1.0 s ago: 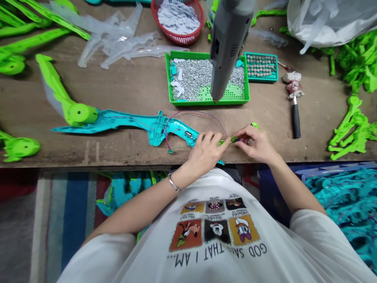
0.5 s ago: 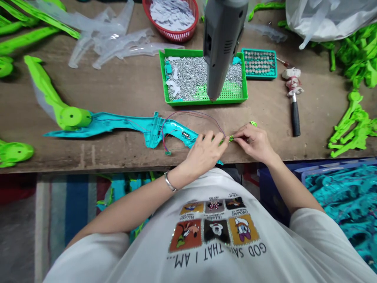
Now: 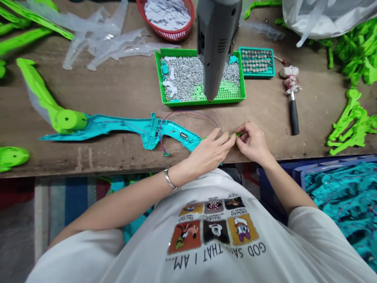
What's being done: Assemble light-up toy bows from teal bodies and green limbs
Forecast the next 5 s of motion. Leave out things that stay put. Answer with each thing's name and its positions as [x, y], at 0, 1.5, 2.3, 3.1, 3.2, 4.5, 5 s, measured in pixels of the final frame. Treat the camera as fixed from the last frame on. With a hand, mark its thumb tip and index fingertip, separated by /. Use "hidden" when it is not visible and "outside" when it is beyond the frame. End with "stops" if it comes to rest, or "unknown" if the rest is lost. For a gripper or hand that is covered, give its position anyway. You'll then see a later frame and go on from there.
thin red wire with small circuit board: [191, 112] [190, 114] [190, 114] [188, 113] [183, 112] [173, 125] [171, 125]
left hand: [226, 151]/[231, 143] [229, 150]/[233, 146] [231, 150]/[233, 144] [225, 142]/[234, 137] [222, 137]/[231, 132] [214, 143]/[210, 144] [208, 139]/[207, 141]
right hand: [237, 137]/[238, 135] [248, 136]/[245, 136] [246, 133]/[243, 133] [247, 139]/[241, 134] [247, 138]/[242, 132] [228, 150]/[220, 140] [227, 147]/[220, 141]

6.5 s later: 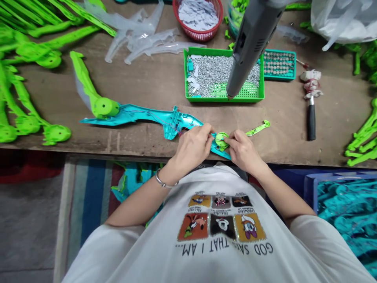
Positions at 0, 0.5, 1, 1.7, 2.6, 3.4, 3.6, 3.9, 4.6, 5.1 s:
thin red wire with small circuit board: [186, 126] [185, 126] [183, 125] hidden hidden hidden hidden hidden [192, 116] [192, 116]
left hand: [210, 137]/[213, 135] [207, 131]/[210, 136] [206, 128]/[209, 131] [204, 132]/[207, 134] [203, 127]/[205, 129] [204, 123]/[208, 119] [204, 124]/[208, 121] [206, 127]/[209, 124] [215, 139]/[229, 125] [231, 146]/[241, 130]
right hand: [229, 144]/[222, 143] [232, 145]/[220, 139] [227, 147]/[218, 142] [223, 145]/[212, 134] [223, 145]/[210, 135] [233, 137]/[218, 128] [303, 69]/[295, 64] [334, 34]/[325, 53] [270, 124]/[272, 122] [258, 127]/[264, 128]

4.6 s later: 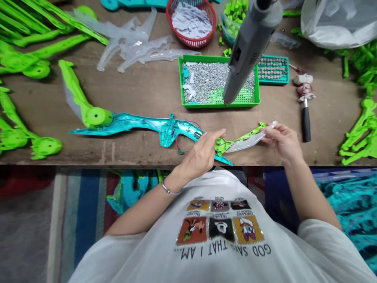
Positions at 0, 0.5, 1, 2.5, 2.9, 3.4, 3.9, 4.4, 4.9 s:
translucent plastic blade insert: [250, 141] [246, 144] [249, 140] [249, 139] [250, 140] [259, 137] [259, 137] [259, 137] [254, 141]
green limb cover half: [292, 13] [292, 13] [292, 13] hidden hidden [287, 140] [268, 155] [255, 145] [250, 136]
left hand: [213, 146]/[226, 132] [229, 152]/[239, 135] [232, 156]/[240, 148] [231, 158]/[241, 148] [231, 156]/[241, 146] [257, 147]/[256, 141] [244, 162]/[249, 152] [236, 156]/[241, 141] [232, 150]/[235, 137]
right hand: [266, 128]/[269, 126] [255, 132]/[261, 132] [256, 128]/[262, 133] unknown

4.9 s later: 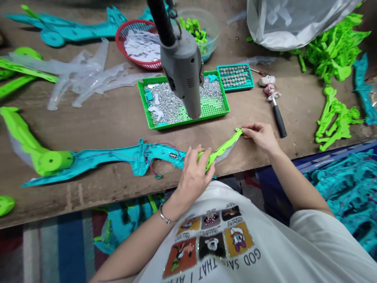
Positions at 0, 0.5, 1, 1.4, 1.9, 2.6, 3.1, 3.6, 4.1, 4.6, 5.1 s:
green limb inner half: [221, 149] [221, 150] [221, 151] [221, 151] [224, 148] [226, 148] [221, 142] [215, 144] [210, 148] [209, 145] [207, 141]
translucent plastic blade insert: [226, 153] [226, 153] [226, 153] [226, 155] [227, 155] [231, 152] [226, 146] [223, 146] [218, 150] [218, 147] [214, 145]
green limb cover half: [222, 149] [222, 149] [222, 150] [221, 151] [223, 148] [223, 149] [217, 144] [210, 147] [201, 152] [199, 149] [185, 153]
gray electric screwdriver: [183, 72] [183, 72] [183, 72] [183, 72] [183, 72] [183, 72] [183, 72] [183, 72] [183, 72] [188, 68] [223, 69]
left hand: [212, 163]/[212, 149] [213, 163]/[212, 151] [212, 163]/[212, 150] [213, 164]/[212, 150] [214, 166]/[212, 148] [202, 166]/[203, 158] [199, 159]/[205, 152] [196, 155]/[203, 153] [194, 151]/[202, 151] [191, 155]/[199, 153] [193, 156]/[192, 148]
right hand: [240, 130]/[242, 128] [238, 131]/[241, 129] [237, 130]/[240, 129] [240, 130]/[240, 130] [223, 146]/[225, 143] [214, 153]/[220, 145] [202, 160]/[206, 152] [207, 155]/[205, 158] [212, 133]/[222, 113] [175, 107]/[182, 73] [192, 80]/[200, 74]

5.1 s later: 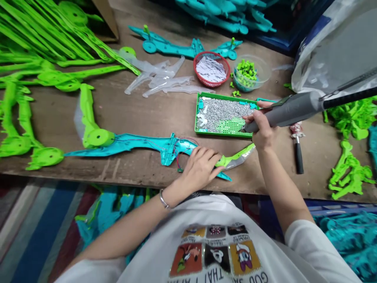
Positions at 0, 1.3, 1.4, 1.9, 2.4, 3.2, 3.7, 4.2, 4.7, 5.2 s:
gray electric screwdriver: [287, 112] [274, 152] [274, 152] [268, 150] [263, 148] [265, 106] [294, 147] [277, 146] [278, 110] [273, 108]
left hand: [222, 165]/[222, 157] [226, 168]/[223, 154] [226, 169]/[223, 154] [224, 168]/[223, 155] [224, 167]/[223, 155] [226, 169]/[224, 153] [225, 169]/[235, 159] stops
right hand: [256, 110]/[257, 105] [235, 152]/[236, 144] unknown

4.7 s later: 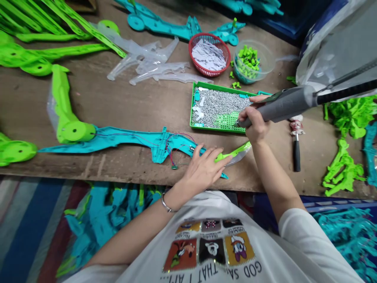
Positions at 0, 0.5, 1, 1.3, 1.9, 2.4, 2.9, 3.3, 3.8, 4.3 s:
teal bow body with green limb: [158, 143] [158, 143] [158, 143] [158, 143] [158, 143] [158, 144] [196, 158] [200, 163] [204, 166] [200, 166]
green limb inner half: [234, 153] [234, 153] [234, 153] [234, 153] [234, 153] [231, 158] [255, 166] [266, 164] stops
translucent plastic blade insert: [239, 158] [239, 158] [239, 158] [239, 158] [239, 158] [235, 162] [258, 169] [269, 167] stops
green limb cover half: [234, 153] [234, 153] [234, 153] [234, 153] [234, 153] [232, 156] [255, 164] [266, 162] stops
gray electric screwdriver: [283, 106] [277, 104] [318, 133] [312, 131] [290, 126] [274, 114] [283, 111] [255, 97] stops
thin red wire with small circuit board: [181, 135] [181, 135] [181, 135] [181, 135] [181, 135] [181, 135] [213, 149] [220, 150] [220, 152] [220, 147]
left hand: [221, 167]/[231, 157] [222, 166]/[232, 157] [221, 166]/[231, 158] [221, 166]/[230, 158] [222, 166]/[231, 158] [159, 156]/[162, 147] [190, 176]/[200, 169] [208, 155]/[212, 147] [207, 155]/[223, 148] [209, 158]/[217, 156]
right hand: [249, 105]/[250, 101] [247, 105]/[247, 104] [286, 126]/[288, 124] [283, 124]/[285, 121] [262, 130]/[266, 125] [239, 125]/[247, 113] [245, 131]/[268, 112] [233, 184]/[230, 182] [220, 187]/[215, 178] [214, 182]/[206, 178]

